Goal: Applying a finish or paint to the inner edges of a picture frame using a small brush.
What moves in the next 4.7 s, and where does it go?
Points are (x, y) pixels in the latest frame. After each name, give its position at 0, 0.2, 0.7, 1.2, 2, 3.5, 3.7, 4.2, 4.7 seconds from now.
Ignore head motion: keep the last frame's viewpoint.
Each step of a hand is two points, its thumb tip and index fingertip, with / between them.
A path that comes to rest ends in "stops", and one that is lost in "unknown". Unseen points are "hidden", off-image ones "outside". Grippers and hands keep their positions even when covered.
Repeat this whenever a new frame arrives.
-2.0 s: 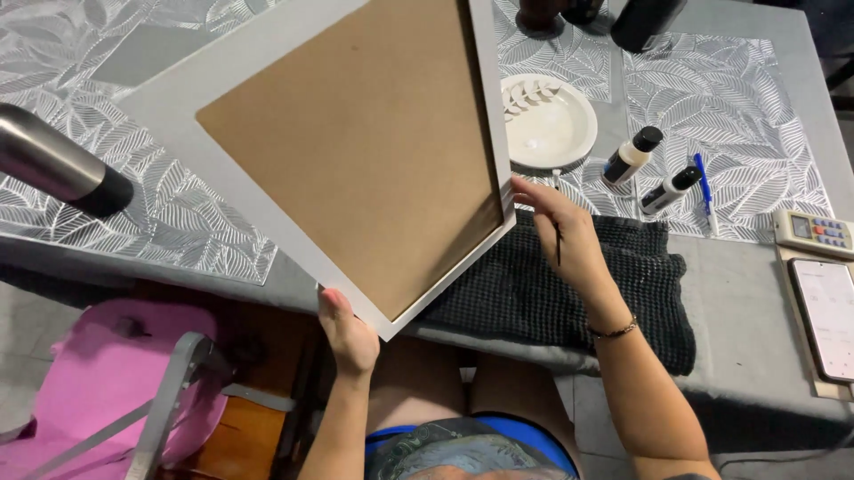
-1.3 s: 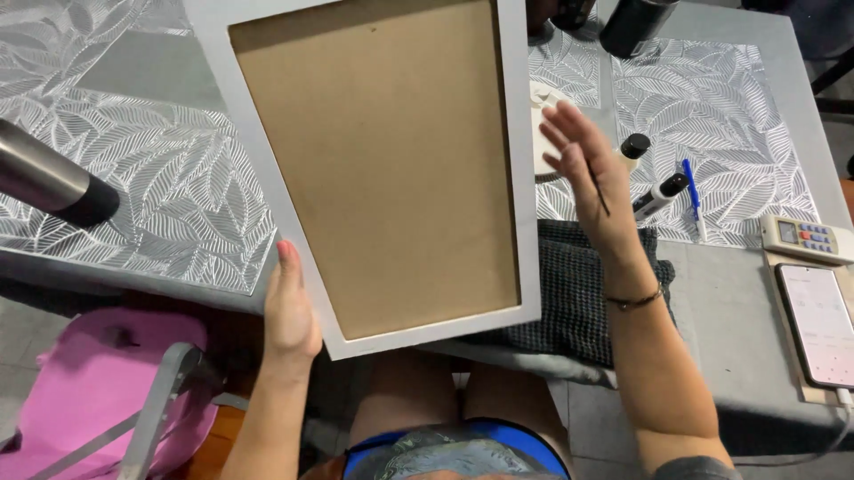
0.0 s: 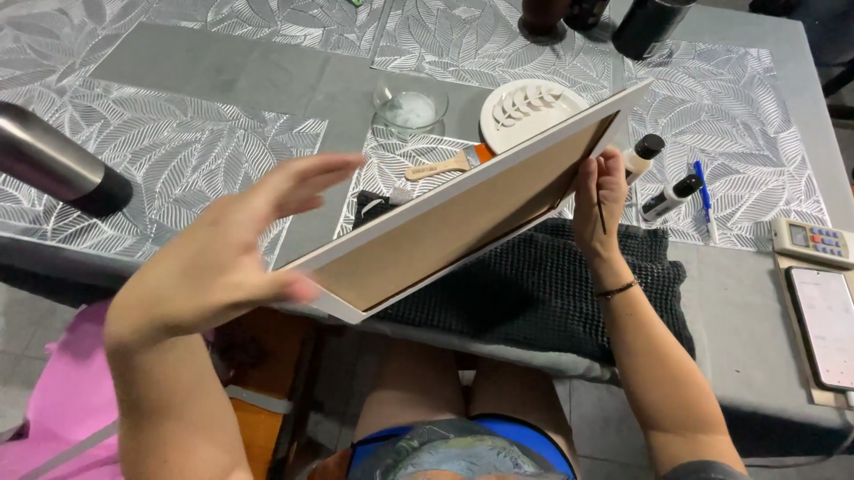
white picture frame with brown backing: (460, 216) (442, 215) (429, 230) (430, 229) (414, 236) stops
thin black paintbrush: (600, 207) (581, 203) (586, 200) (469, 349) (490, 305) (586, 282) (580, 283) (551, 280) (478, 321)
left hand: (335, 292)/(351, 167) (279, 389)/(293, 261) (320, 328)/(340, 301) (307, 331)/(337, 288) (300, 316)/(328, 311) (295, 335)/(332, 296) (297, 336)/(331, 296) (301, 340)/(329, 294) (302, 346)/(325, 297)
right hand: (590, 160)/(584, 158) (571, 157)/(559, 152) (569, 207)/(570, 184) (437, 375)/(415, 350) (445, 316)/(430, 287) (538, 280)/(537, 278) (522, 278)/(532, 275) (492, 283)/(508, 268) (415, 333)/(431, 317)

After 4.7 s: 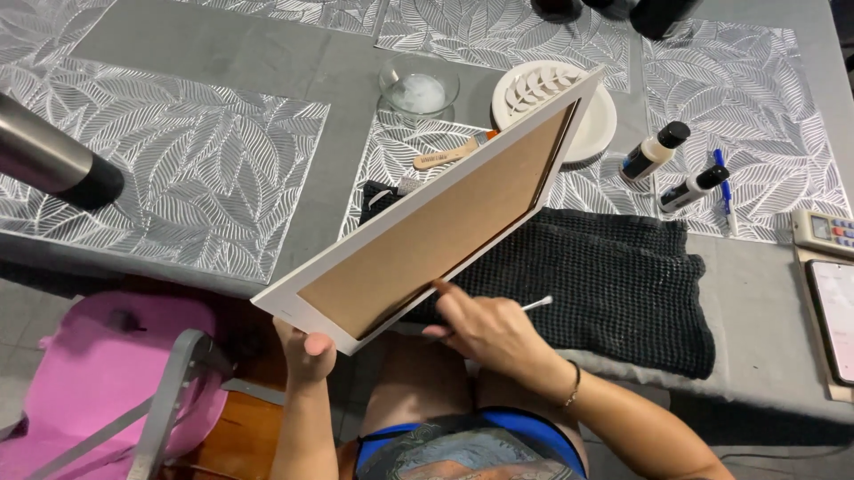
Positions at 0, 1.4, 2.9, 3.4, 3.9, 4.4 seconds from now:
white picture frame with brown backing: (432, 227) (396, 185) (416, 196) (437, 196) (430, 201) (426, 205)
thin black paintbrush: (496, 317) (627, 139) (644, 132) (470, 329) (450, 352) (441, 353)
left hand: (312, 344)/(333, 291) (257, 302)/(286, 321) (286, 304)/(299, 268) (308, 314)/(336, 302) (304, 314)/(329, 271) (302, 316)/(339, 300)
right hand: (430, 330)/(446, 313) (603, 138)/(612, 131) (617, 129)/(636, 132) (452, 330)/(471, 330) (437, 351)/(451, 357) (432, 352)/(444, 356)

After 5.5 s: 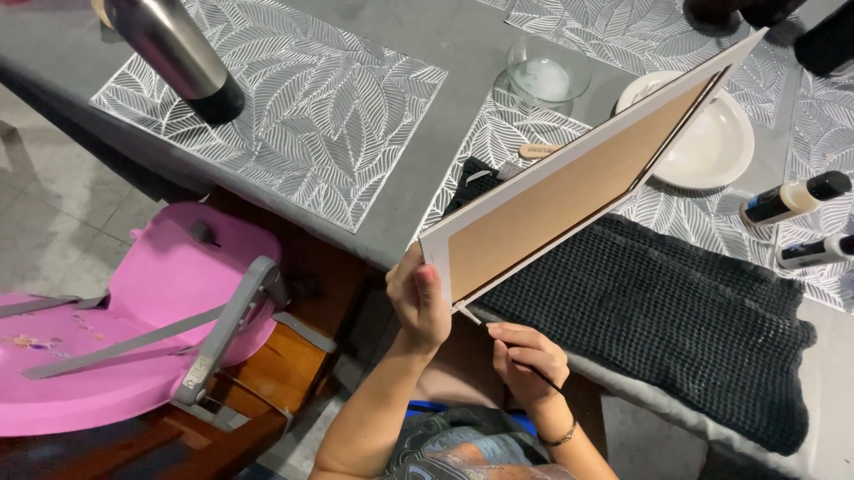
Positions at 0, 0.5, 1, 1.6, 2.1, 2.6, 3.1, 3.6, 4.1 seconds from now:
thin black paintbrush: (514, 352) (515, 351) (522, 343) (526, 343) (534, 335) (545, 335) (552, 333) (565, 326) (576, 317)
right hand: (497, 342)/(514, 357) (496, 340)/(514, 356) (505, 337)/(522, 350) (509, 339)/(523, 346) (520, 330)/(533, 339) (525, 322)/(537, 334) (530, 322)/(544, 330) (542, 313)/(560, 322) (566, 308)/(583, 319)

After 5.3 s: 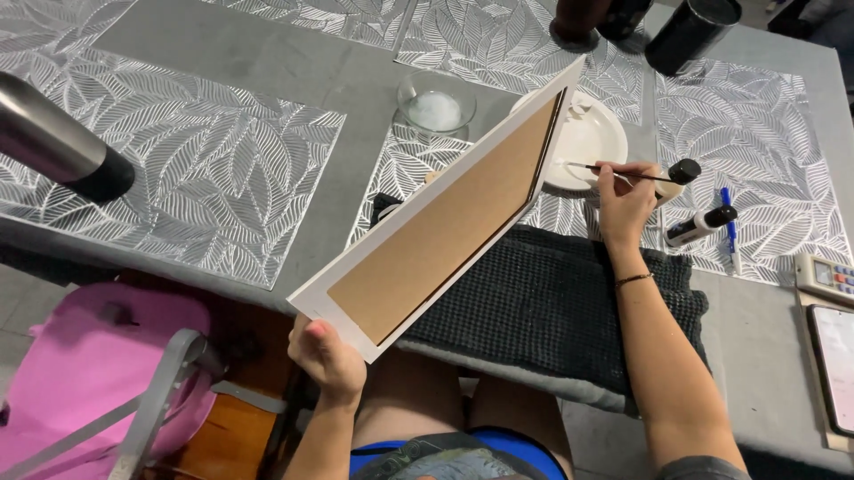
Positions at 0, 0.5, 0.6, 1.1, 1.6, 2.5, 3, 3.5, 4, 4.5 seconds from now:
thin black paintbrush: (621, 173) (654, 181) (646, 219) (492, 327) (490, 324) (489, 328) (492, 326) (500, 318) (509, 312) (516, 303)
left hand: (311, 330)/(337, 328) (314, 327)/(340, 302) (315, 328)/(340, 306) (317, 329)/(344, 293) (315, 331)/(342, 291) (317, 331)/(344, 291) (316, 331)/(344, 291) (316, 331)/(341, 288) (309, 325)/(351, 316) (306, 326)/(351, 315)
right hand: (606, 167)/(620, 169) (639, 175)/(659, 181) (637, 214)/(661, 223) (479, 323)/(498, 332) (477, 322)/(495, 331) (473, 325)/(491, 334) (477, 322)/(495, 331) (484, 313)/(500, 323) (489, 304)/(505, 311) (496, 295)/(510, 305)

